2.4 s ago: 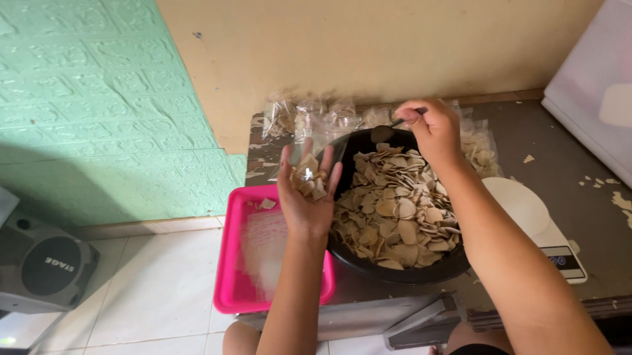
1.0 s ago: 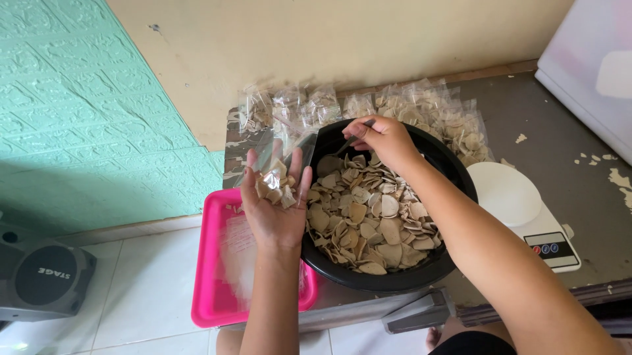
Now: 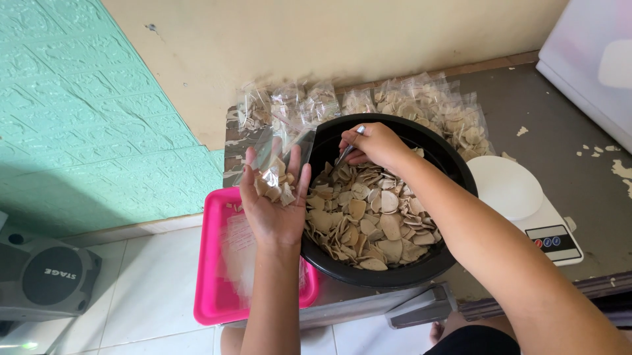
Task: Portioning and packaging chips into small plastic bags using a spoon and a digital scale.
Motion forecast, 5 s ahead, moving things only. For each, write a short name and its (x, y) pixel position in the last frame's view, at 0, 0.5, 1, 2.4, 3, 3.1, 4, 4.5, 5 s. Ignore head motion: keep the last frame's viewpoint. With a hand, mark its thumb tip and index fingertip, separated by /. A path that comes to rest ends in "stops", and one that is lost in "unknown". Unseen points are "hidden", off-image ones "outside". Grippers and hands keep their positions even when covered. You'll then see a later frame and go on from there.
metal spoon: (344, 155) (346, 159) (349, 163) (342, 175) (356, 152) (363, 141) (354, 94) (307, 107) (362, 82)
left hand: (247, 166)/(251, 149) (246, 168)/(250, 150) (247, 169)/(250, 151) (246, 169)/(251, 151) (246, 169)/(251, 152) (247, 168)/(252, 151) (247, 166)/(260, 142) (249, 167)/(260, 143) (235, 174)/(246, 148)
right hand: (343, 131)/(341, 143) (347, 131)/(344, 145) (349, 134)/(349, 148) (341, 147)/(338, 159) (367, 118)/(363, 132) (379, 105)/(374, 117) (366, 45)/(363, 62) (301, 59)/(303, 86) (409, 20)/(388, 42)

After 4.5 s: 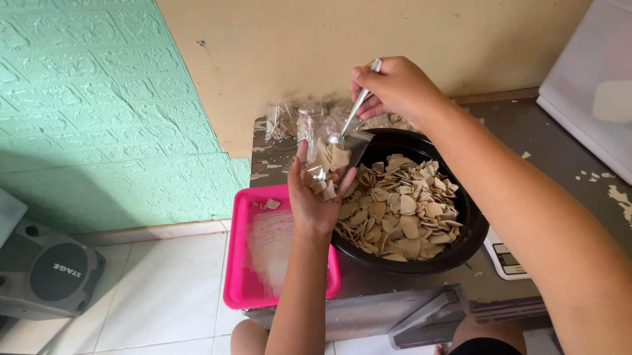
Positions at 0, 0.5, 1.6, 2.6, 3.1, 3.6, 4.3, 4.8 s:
metal spoon: (354, 110) (395, 96) (358, 167) (363, 175) (361, 176) (368, 166) (398, 146) (408, 94)
small clear plastic bag of chips: (330, 166) (314, 161) (323, 167) stops
left hand: (297, 159)/(304, 141) (284, 164)/(290, 145) (296, 159)/(295, 146) stops
right hand: (354, 71)/(353, 93) (439, 48)/(420, 65) (355, 141)/(355, 158) (360, 147)/(358, 162) (362, 146)/(360, 160) (372, 135)/(370, 150) (408, 113)/(405, 129) (425, 55)/(419, 72)

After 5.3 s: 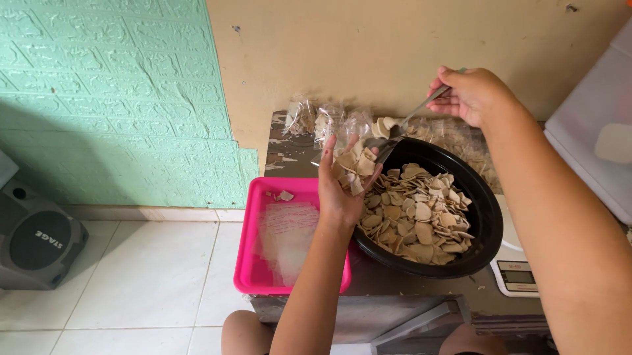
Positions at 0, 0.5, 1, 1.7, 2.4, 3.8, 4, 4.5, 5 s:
metal spoon: (420, 106) (375, 108) (427, 122) (381, 162) (385, 168) (380, 179) (381, 177) (400, 166) (451, 110)
right hand: (437, 72)/(432, 87) (377, 69)/(376, 92) (476, 87)/(446, 102) (385, 135)/(380, 147) (386, 138)/(384, 156) (385, 152)/(381, 165) (389, 148)/(384, 161) (416, 131)/(406, 146) (476, 74)/(463, 89)

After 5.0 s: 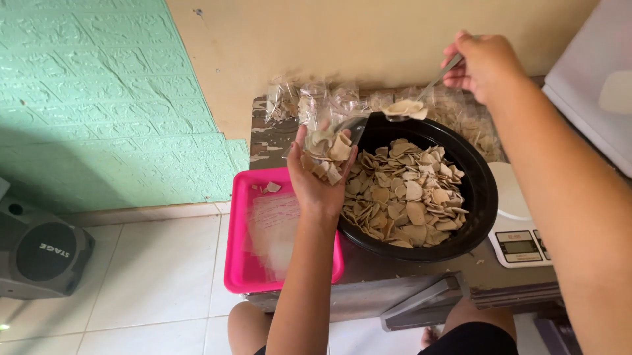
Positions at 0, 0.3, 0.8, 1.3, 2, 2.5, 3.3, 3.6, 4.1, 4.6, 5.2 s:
metal spoon: (434, 80) (412, 64) (364, 76) (361, 69) (391, 119) (362, 147) (367, 163) (367, 162) (364, 160) (366, 157) (364, 163)
small clear plastic bag of chips: (330, 151) (333, 150) (328, 149) (328, 151) (316, 154) (313, 152) (317, 153) stops
left hand: (297, 142)/(302, 125) (296, 143)/(305, 126) (292, 146)/(303, 125) (294, 147)/(304, 126) (282, 156)/(294, 132) (284, 150)/(292, 131) (291, 149)/(294, 130) stops
right hand: (458, 36)/(446, 55) (438, 15)/(426, 34) (377, 19)/(371, 44) outside/(370, 27) (433, 71)/(415, 87) (359, 125)/(356, 128) (369, 132)/(365, 145) (369, 130)/(365, 143) (367, 127)/(363, 139) (366, 128)/(363, 138) (363, 135)/(360, 147)

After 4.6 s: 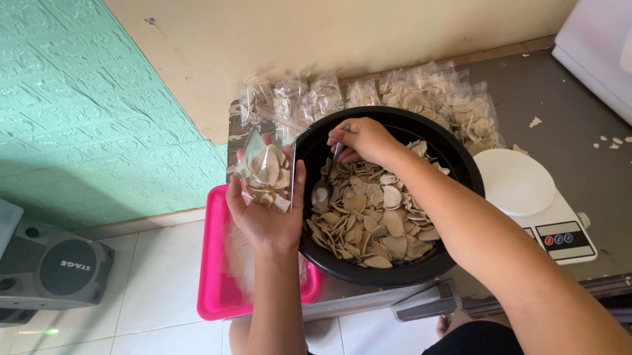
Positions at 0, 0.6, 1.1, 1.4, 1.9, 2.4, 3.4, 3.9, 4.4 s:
metal spoon: (334, 163) (335, 168) (335, 168) (336, 167) (353, 146) (369, 56) (249, 77) (396, 172) (407, 233)
small clear plastic bag of chips: (268, 172) (268, 171) (268, 172) (269, 171) (274, 167) (282, 162) (266, 170) (262, 159) (305, 151)
left hand: (233, 175)/(241, 148) (232, 176)/(242, 148) (233, 177)/(241, 149) (233, 175)/(242, 148) (232, 173)/(245, 147) (256, 174)/(251, 145) (234, 184)/(231, 148) (243, 184)/(226, 150) (289, 181)/(271, 149)
right hand: (330, 131)/(330, 142) (330, 138)/(330, 151) (334, 132)/(333, 146) (334, 131)/(333, 145) (362, 103)/(359, 118) outside/(381, 16) outside/(231, 15) (334, 24)/(321, 56) (318, 167)/(328, 137)

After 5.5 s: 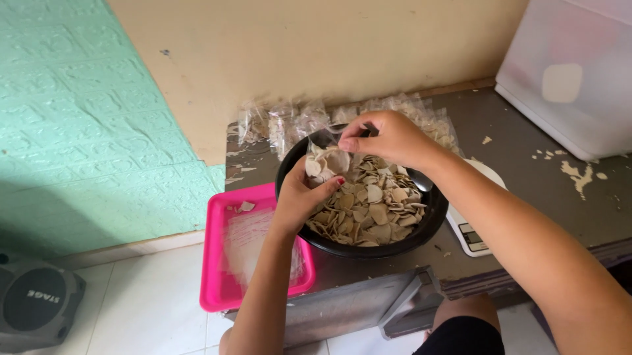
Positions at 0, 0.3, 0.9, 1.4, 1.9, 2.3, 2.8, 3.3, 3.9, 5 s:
metal spoon: (411, 171) (493, 158) (546, 205) (542, 212) (592, 217) (596, 222) (559, 215) (533, 205) (420, 160) (403, 152)
small clear plastic bag of chips: (328, 158) (413, 131) (483, 173) (475, 182) (474, 182) (474, 182) (474, 182) (481, 169) (354, 142) (320, 163)
left hand: (347, 180)/(332, 157) (338, 183)/(326, 153) (340, 181)/(331, 158) (334, 174)/(329, 158) (331, 176)/(328, 157) (332, 177)/(329, 159) (331, 174)/(328, 157) (330, 175)/(328, 161) (343, 182)/(308, 144) (333, 177)/(323, 162)
right hand: (339, 145)/(342, 136) (432, 115)/(430, 113) (497, 163)/(502, 162) (492, 166)/(495, 169) (551, 165)/(546, 169) (556, 172)/(549, 175) (524, 167)/(518, 173) (506, 157)/(501, 155) (374, 118)/(374, 113) (442, 123)/(426, 140)

